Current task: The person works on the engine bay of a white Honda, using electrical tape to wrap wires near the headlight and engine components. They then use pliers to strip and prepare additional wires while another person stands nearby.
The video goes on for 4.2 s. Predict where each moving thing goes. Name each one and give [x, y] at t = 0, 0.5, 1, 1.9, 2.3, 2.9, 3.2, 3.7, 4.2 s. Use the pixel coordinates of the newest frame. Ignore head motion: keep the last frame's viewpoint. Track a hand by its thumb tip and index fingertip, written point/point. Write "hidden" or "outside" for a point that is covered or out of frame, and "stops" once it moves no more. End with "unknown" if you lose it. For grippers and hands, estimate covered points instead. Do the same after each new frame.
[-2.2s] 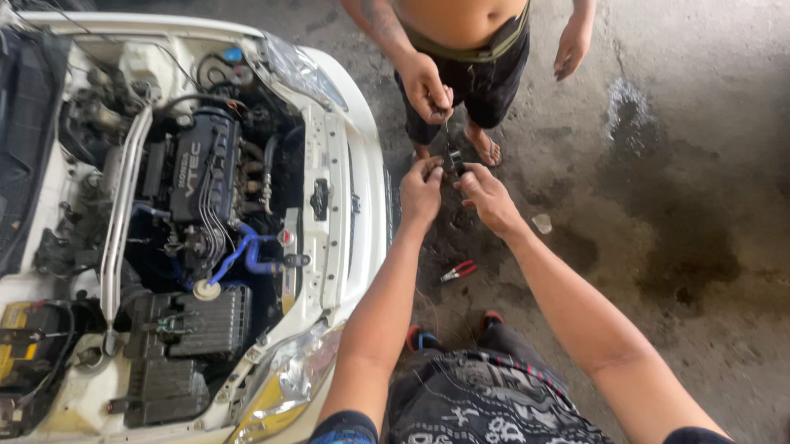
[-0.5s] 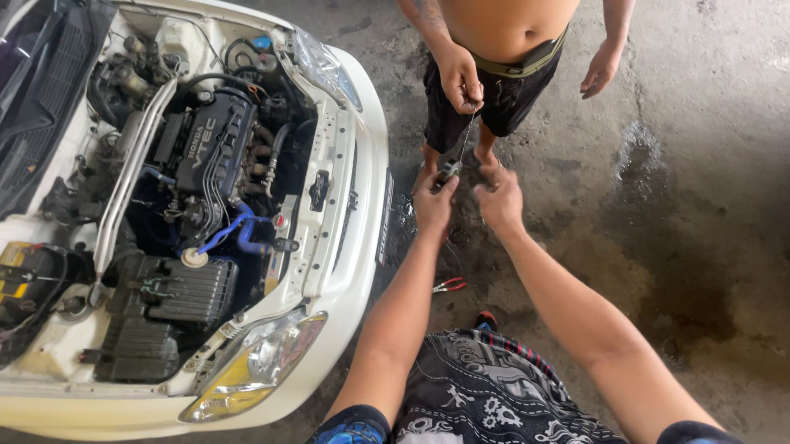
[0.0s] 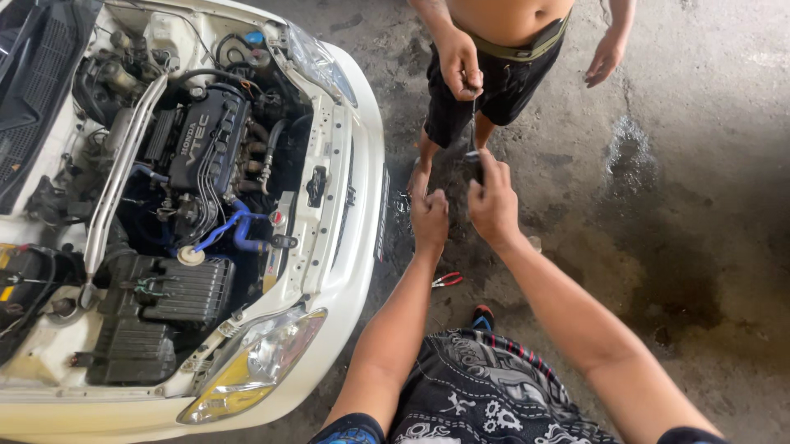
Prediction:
black electrical tape roll: [474, 166] [448, 176] [466, 158] [465, 176] [460, 191] [437, 175] [438, 170] [483, 185] [449, 208]
long thin wire bundle: [474, 138] [465, 142] [469, 129] [472, 145] [469, 125] [449, 199] [459, 151] [469, 157] [455, 176]
left hand: [441, 187]/[439, 175] [458, 179]/[452, 175] [445, 183]/[434, 165] [483, 180]/[460, 189] [477, 188]/[452, 184] [470, 196]/[427, 178] [454, 205]/[426, 180] [451, 197]/[458, 199] [454, 212]/[446, 214]
right hand: [475, 182]/[486, 152] [479, 176]/[485, 160] [471, 179]/[475, 152] [492, 161]/[496, 148] [451, 185]/[451, 175] [442, 182]/[431, 165] [443, 187]/[443, 154] [478, 200]/[503, 172] [475, 207]/[476, 189]

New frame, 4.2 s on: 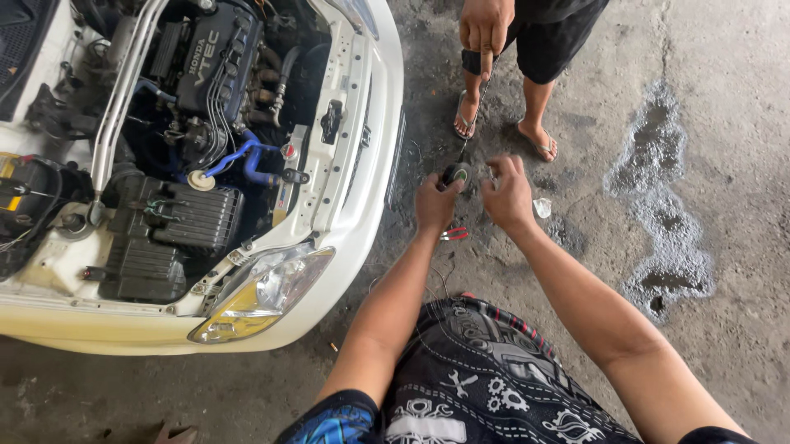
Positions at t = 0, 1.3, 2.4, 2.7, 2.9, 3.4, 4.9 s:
black electrical tape roll: [456, 178] [486, 186] [488, 193] [476, 197] [459, 189] [460, 195] [502, 201]
long thin wire bundle: [467, 143] [481, 161] [475, 178] [476, 169] [474, 164] [472, 146] [507, 151]
left hand: [461, 183]/[451, 183] [460, 190]/[470, 200] [453, 195]/[465, 195] [474, 184]/[477, 196] [478, 186]/[455, 180] [469, 196]/[444, 186] [463, 195]/[470, 207]
right hand: [488, 182]/[491, 162] [477, 199]/[495, 177] [474, 204]/[492, 181] [468, 205]/[478, 187] [482, 192]/[482, 169] [442, 189]/[450, 193] [493, 216]/[511, 204]

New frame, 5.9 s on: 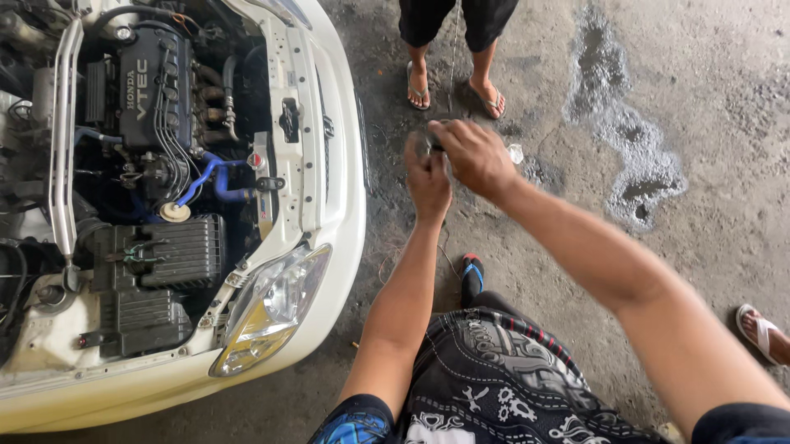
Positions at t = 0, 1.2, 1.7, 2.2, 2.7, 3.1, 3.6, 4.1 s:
black electrical tape roll: [432, 141] [451, 148] [468, 162] [429, 163] [432, 162] [453, 174] [454, 173] [439, 181]
long thin wire bundle: [449, 109] [467, 121] [469, 132] [438, 130] [443, 131] [446, 134] [460, 138] [464, 136]
left hand: [435, 157]/[415, 140] [450, 169]/[439, 146] [453, 169]/[454, 184] [432, 182]/[427, 165] [435, 182]/[427, 163] [434, 172]/[440, 180] [449, 181]/[451, 182] [449, 179]/[436, 159]
right hand: [442, 148]/[434, 120] [458, 165]/[449, 148] [464, 180]/[466, 173] [443, 191]/[421, 168] [444, 176]/[437, 160] [449, 189]/[459, 179] [454, 189]/[456, 183] [448, 181]/[438, 155]

